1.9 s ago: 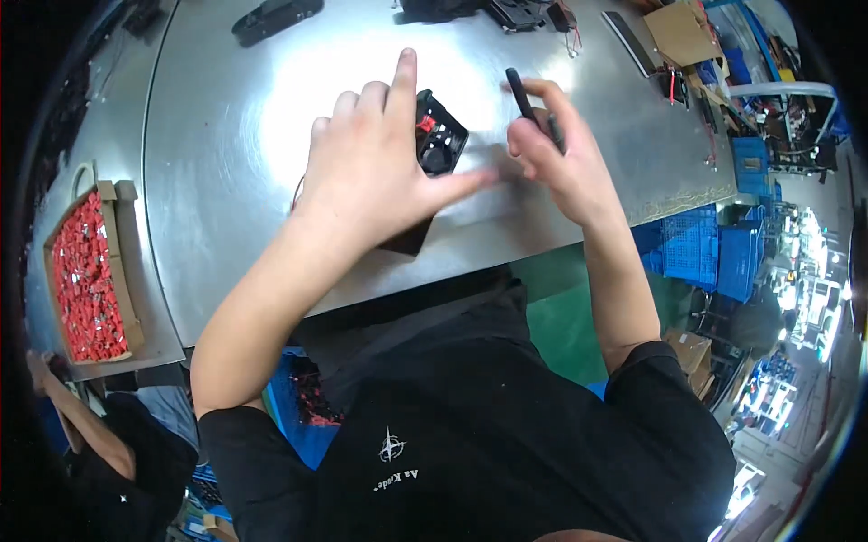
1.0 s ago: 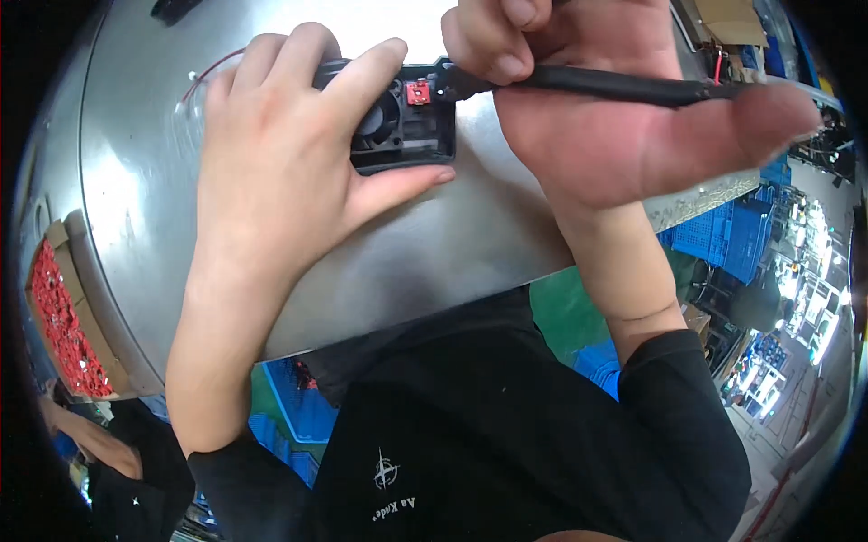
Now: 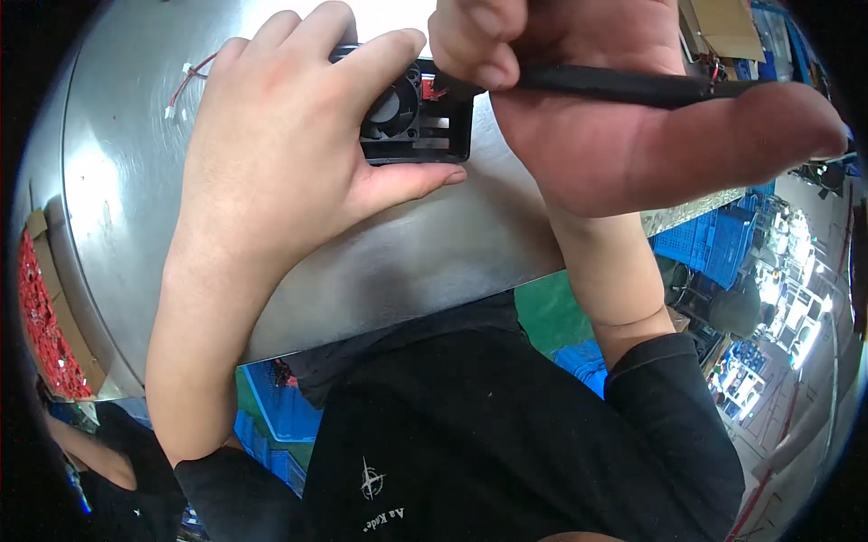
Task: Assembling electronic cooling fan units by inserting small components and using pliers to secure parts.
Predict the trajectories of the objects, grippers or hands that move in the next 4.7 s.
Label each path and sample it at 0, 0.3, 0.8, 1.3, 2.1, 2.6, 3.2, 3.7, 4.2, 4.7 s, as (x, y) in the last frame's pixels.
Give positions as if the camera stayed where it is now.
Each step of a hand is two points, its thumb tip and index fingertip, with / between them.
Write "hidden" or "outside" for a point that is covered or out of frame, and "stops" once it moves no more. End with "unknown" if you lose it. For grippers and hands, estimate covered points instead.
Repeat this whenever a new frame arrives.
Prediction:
black plastic fan housing with wires: (377, 108) (349, 107) (337, 91) (336, 117) (372, 114) (389, 127) (398, 134) (395, 125) (395, 121) (404, 120)
black-handled cutting pliers: (563, 75) (412, 110) (392, 21) outside (596, 58) (521, 44) (530, 47) (508, 79) (501, 70) (532, 82)
small red switch component: (430, 89) (412, 98) hidden hidden (417, 75) (424, 78) (433, 85) (424, 78) (425, 71) (434, 72)
left hand: (433, 173)/(422, 56) (380, 155)/(351, 59) (411, 90)/outside (430, 58)/outside (411, 153)/(367, 72) (401, 163)/(373, 71) (402, 166)/(383, 64) (399, 158)/(367, 72) (406, 153)/(367, 75) (410, 157)/(372, 75)

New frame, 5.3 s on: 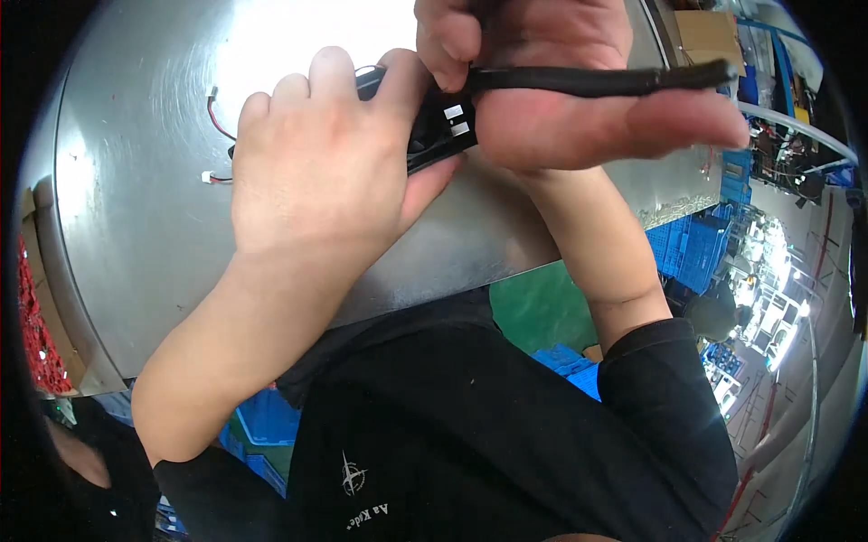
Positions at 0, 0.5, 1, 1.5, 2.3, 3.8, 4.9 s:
black plastic fan housing with wires: (414, 133) (405, 125) (412, 125) (398, 140) (390, 131) (384, 127) (392, 123)
black-handled cutting pliers: (522, 75) (567, 21) (556, 82) (534, 72) (558, 87) (540, 99) (547, 98)
small red switch component: (442, 81) (439, 86) (442, 87) (437, 90) (430, 97) (420, 88) (429, 90)
left hand: (415, 159)/(390, 78) (421, 159)/(388, 73) (419, 161)/(390, 74) (412, 173)/(393, 105) (401, 172)/(394, 73) (428, 168)/(406, 79) (412, 167)/(388, 86)
right hand: (737, 46)/outside (789, 53)/outside (729, 194)/outside (724, 88)/outside (794, 170)/outside (749, 151)/outside (716, 244)/(550, 36)

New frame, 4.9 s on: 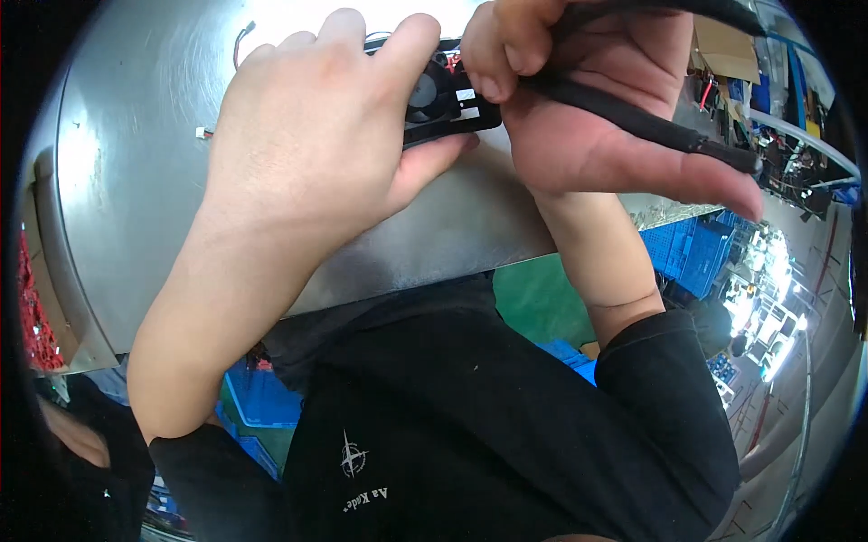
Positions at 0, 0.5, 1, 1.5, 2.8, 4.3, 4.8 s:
black plastic fan housing with wires: (412, 95) (403, 97) (389, 83) (316, 9) (375, 25) hidden hidden
black-handled cutting pliers: (576, 75) (594, 67) (640, 54) (446, 88) (496, 27) (461, 28) (346, 163)
small red switch component: (452, 64) (453, 71) (446, 56) outside outside hidden hidden
left hand: (430, 141)/(410, 57) (435, 144)/(407, 48) (420, 126)/(402, 25) (363, 44)/outside outside/(427, 0) (193, 342)/(173, 344) unknown
right hand: (732, 232)/(587, 12) (774, 151)/outside unknown

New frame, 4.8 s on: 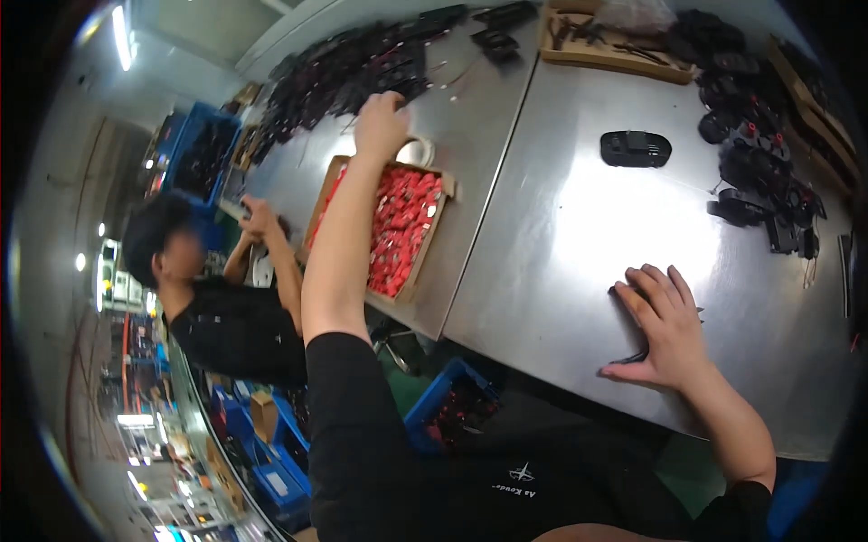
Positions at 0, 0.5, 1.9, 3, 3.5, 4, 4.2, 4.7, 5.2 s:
black-handled cutting pliers: (643, 339) (651, 334) (675, 319) stops
small red switch component: hidden hidden (628, 275) (680, 298) (677, 306) hidden hidden hidden (682, 268)
black plastic fan housing with wires: hidden (382, 73) (485, 278) (679, 239) (687, 260) (694, 314) (700, 306) (724, 261) (707, 270)
left hand: (410, 110)/(402, 94) (383, 89)/(359, 68) (449, 280)/(518, 252) (685, 297)/(682, 221) (683, 325)/(674, 225) (681, 372)/(699, 264) (684, 366)/(697, 262) (701, 288)/(719, 231) (686, 273)/(685, 209)
right hand: (610, 366)/(631, 286) (614, 364)/(632, 291) (619, 278)/(624, 264) (680, 302)/(679, 302) (673, 314)/(674, 313) (662, 335)/(662, 328) (669, 333)/(666, 312) (724, 303)/(738, 253) (703, 306)/(705, 259)

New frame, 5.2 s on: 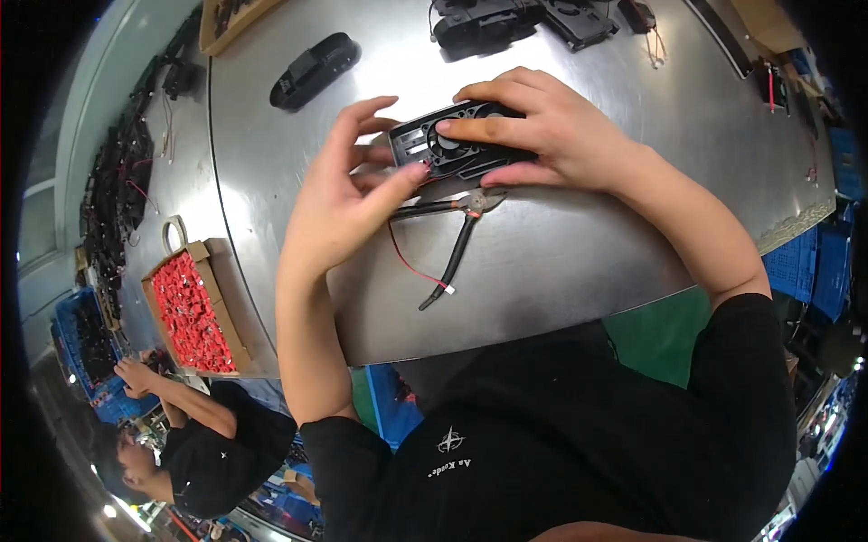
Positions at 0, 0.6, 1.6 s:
left hand: (424, 172)/(384, 95) (430, 204)/(398, 111) (425, 161)/(413, 103)

